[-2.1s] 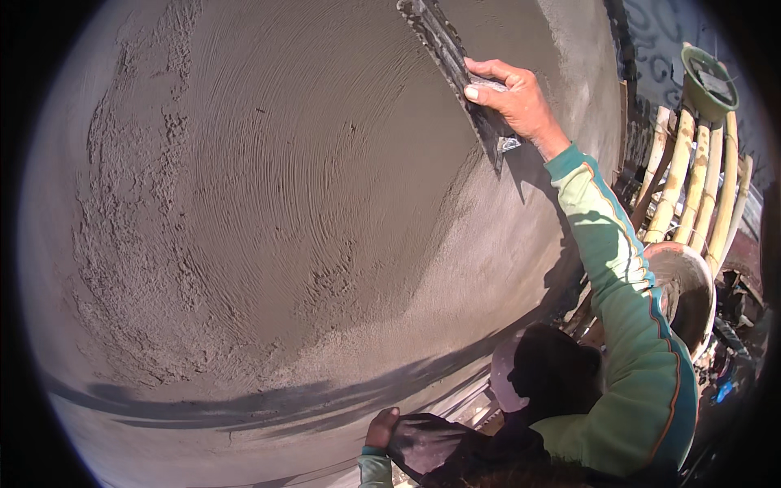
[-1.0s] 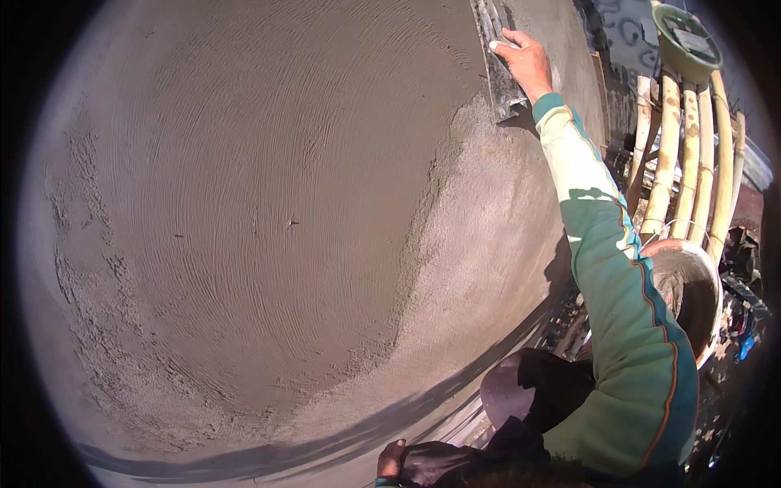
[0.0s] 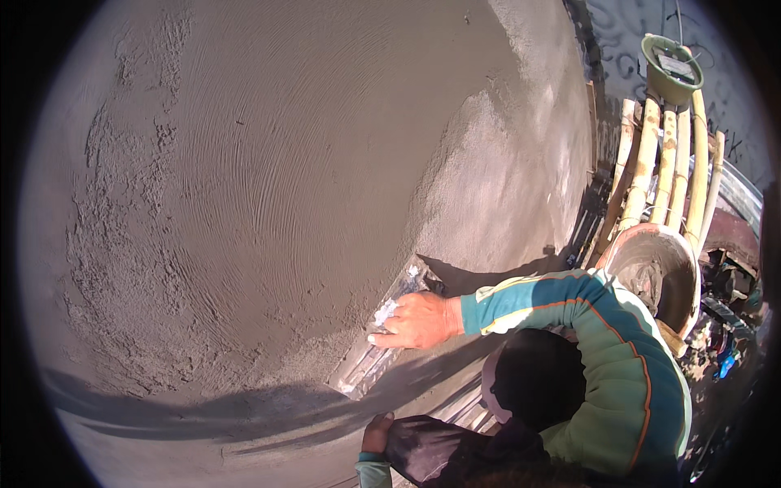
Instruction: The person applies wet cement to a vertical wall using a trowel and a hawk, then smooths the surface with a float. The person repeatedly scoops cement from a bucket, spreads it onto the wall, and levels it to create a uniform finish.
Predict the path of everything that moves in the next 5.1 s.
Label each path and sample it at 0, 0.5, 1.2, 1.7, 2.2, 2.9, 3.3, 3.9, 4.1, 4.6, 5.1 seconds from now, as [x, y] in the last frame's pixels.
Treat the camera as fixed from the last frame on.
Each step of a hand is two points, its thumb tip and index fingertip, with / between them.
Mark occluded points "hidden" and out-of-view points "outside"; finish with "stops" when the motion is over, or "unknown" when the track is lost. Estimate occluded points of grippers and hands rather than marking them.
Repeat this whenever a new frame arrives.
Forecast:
rectangular steel plastering trowel: [384, 327] [498, 78] [345, 309] [375, 69] [497, 66] [373, 110] [364, 275] [527, 147] [482, 52] [218, 223] [248, 65]
left hand: [390, 419]/[391, 417] [382, 423]/[384, 424] [389, 418]/[389, 417] [387, 423]/[389, 423] [385, 436]/[385, 431] [390, 424]/[390, 423] [389, 413]/[391, 414] [383, 421]/[383, 422] [384, 421]/[388, 425] [395, 414]/[396, 414] [393, 417]/[394, 416]
right hand: [392, 333]/[366, 322] [498, 56]/[497, 58] [364, 325]/[342, 311] [401, 97]/[406, 64] [493, 47]/[502, 41] [402, 134]/[400, 108] [384, 282]/[363, 267] [526, 120]/[527, 125] [483, 37]/[482, 38] [271, 230]/[251, 193] [281, 80]/[271, 47]

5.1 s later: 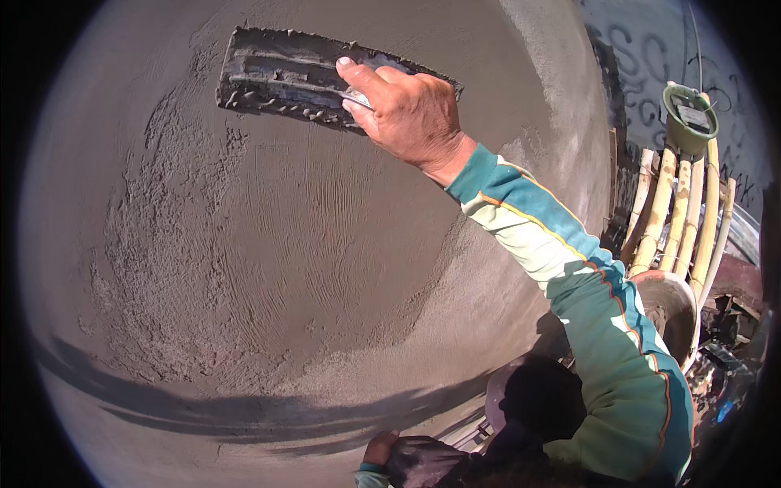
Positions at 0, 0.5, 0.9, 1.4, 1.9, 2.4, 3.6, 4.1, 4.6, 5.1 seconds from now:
rectangular steel plastering trowel: [327, 83] [545, 109] [500, 102] [380, 350] [389, 333] [432, 197] [453, 132] [503, 187] [582, 215] [542, 263]
left hand: [397, 434]/[397, 434] [390, 433]/[390, 437] [389, 439]/[386, 440] [391, 447]/[390, 444] [390, 452]/[390, 449] [392, 445]/[391, 442] [423, 431]/[410, 422] [534, 334]/[519, 306] [568, 287]/[560, 260] [524, 290]/[512, 276]
right hand: [356, 104]/[351, 71] [541, 106]/[548, 105] [495, 106]/[496, 95] [401, 361]/[378, 351] [407, 345]/[385, 342] [434, 245]/[432, 214] [450, 155]/[451, 132] [515, 231]/[522, 210] [577, 229]/[584, 227] [654, 174]/[658, 168]

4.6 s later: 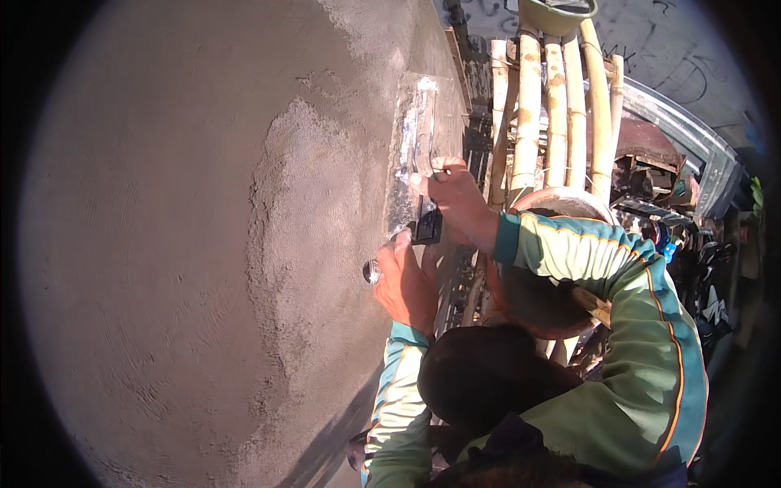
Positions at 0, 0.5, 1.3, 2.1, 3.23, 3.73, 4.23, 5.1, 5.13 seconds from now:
rectangular steel plastering trowel: [412, 159] [387, 229] [400, 267] [403, 261] [394, 259] stops
green plastic pail: [558, 10] [558, 10] [552, 9] [561, 79] [565, 95] stops
pale rectangular float block: outside outside outside outside [623, 178] hidden hidden hidden hidden
dark rectangular sponge block: outside outside outside outside outside outside [562, 90] [580, 152] [583, 154]
left hand: [428, 254]/[403, 231] [379, 272]/[358, 263] [373, 301]/[357, 285] [374, 290]/[358, 275] stops
right hand: [412, 180]/[422, 169] [502, 68]/[506, 60] [565, 20]/[564, 16] [582, 131]/[571, 120] [631, 200]/[630, 170] [607, 119]/[607, 104] [579, 114]/[560, 75] [584, 161]/[590, 148] [585, 159]/[594, 149]

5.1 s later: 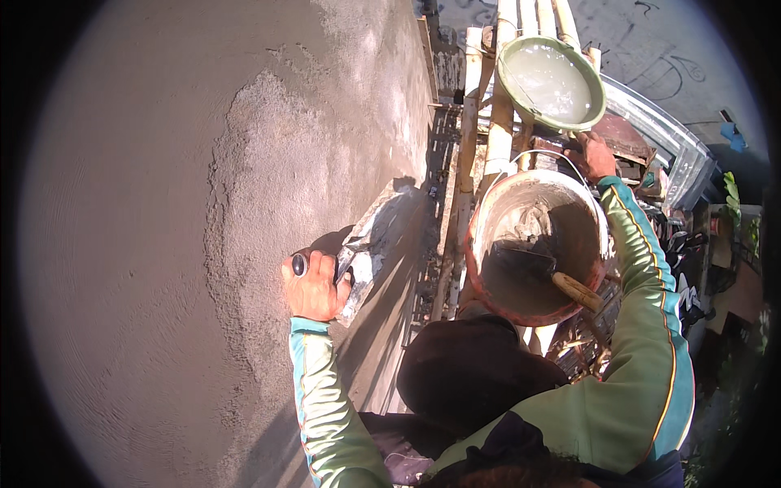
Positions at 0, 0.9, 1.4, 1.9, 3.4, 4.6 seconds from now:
rectangular steel plastering trowel: [369, 249] [405, 315] [417, 313] [414, 310] [409, 323] [468, 200]
wooden-handled scoop trowel: [550, 274] hidden hidden hidden [542, 280] [568, 305]
left hand: [347, 279]/[331, 265] [405, 340]/[390, 336] [403, 330]/[394, 324] [408, 333]/[398, 322] [414, 358]/[420, 350] [479, 321]/[470, 312]
right hand: [569, 150]/[578, 140] [118, 246]/[149, 275] [543, 26]/[541, 21] [551, 44]/[545, 51] [568, 266]/[577, 261] [589, 285]/[594, 283]

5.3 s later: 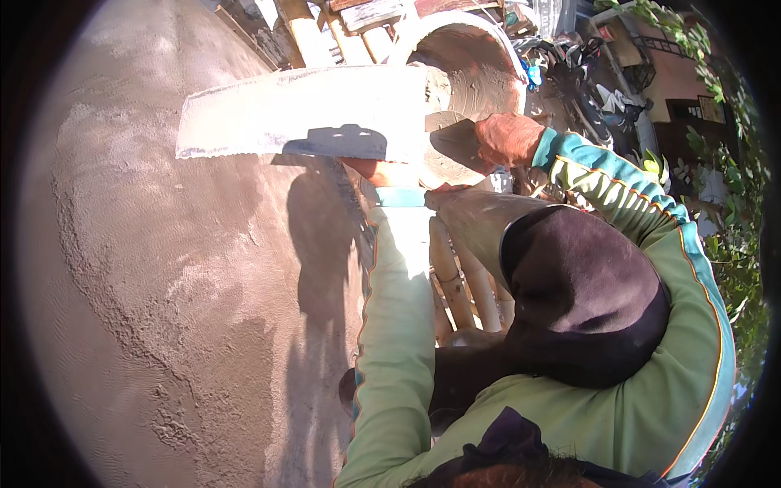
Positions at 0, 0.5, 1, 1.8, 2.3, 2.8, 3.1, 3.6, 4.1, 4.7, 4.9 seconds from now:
rectangular steel plastering trowel: [305, 115] [259, 113] [338, 106] [220, 195] [82, 406] hidden [85, 210] hidden hidden hidden hidden
wooden-handled scoop trowel: [470, 144] [422, 99] [440, 51] [415, 99] hidden hidden hidden hidden [429, 87] stops
left hand: [395, 216]/[384, 212] [290, 127]/[295, 121] [315, 170]/[340, 146] [297, 281]/[271, 229] outside/[277, 484] [402, 409]/[387, 395] [415, 414]/[382, 418] unknown
right hand: [488, 160]/[494, 148] [439, 118]/[447, 126] [450, 103]/[443, 97] [445, 94]/[447, 81] [83, 306]/[74, 305] unknown

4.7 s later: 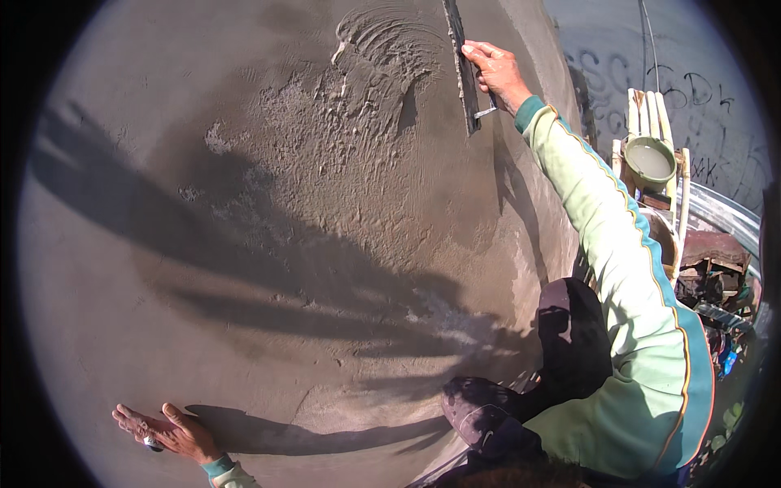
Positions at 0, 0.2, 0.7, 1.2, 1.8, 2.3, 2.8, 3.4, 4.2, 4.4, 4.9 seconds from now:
rectangular steel plastering trowel: [464, 63] [434, 65] [326, 294] [411, 43] [473, 45] [257, 205] [396, 82] [525, 140] [340, 150] [351, 265] [477, 63]
right hand: [464, 50]/[461, 47] [429, 46]/[427, 41] [356, 302]/[332, 290] [413, 21]/[421, 11] [473, 29]/[471, 28] [272, 214]/[254, 187] [417, 99]/[422, 75] [525, 129]/[527, 134] [371, 172]/[362, 142] [374, 276]/[354, 256] [473, 34]/[482, 34]

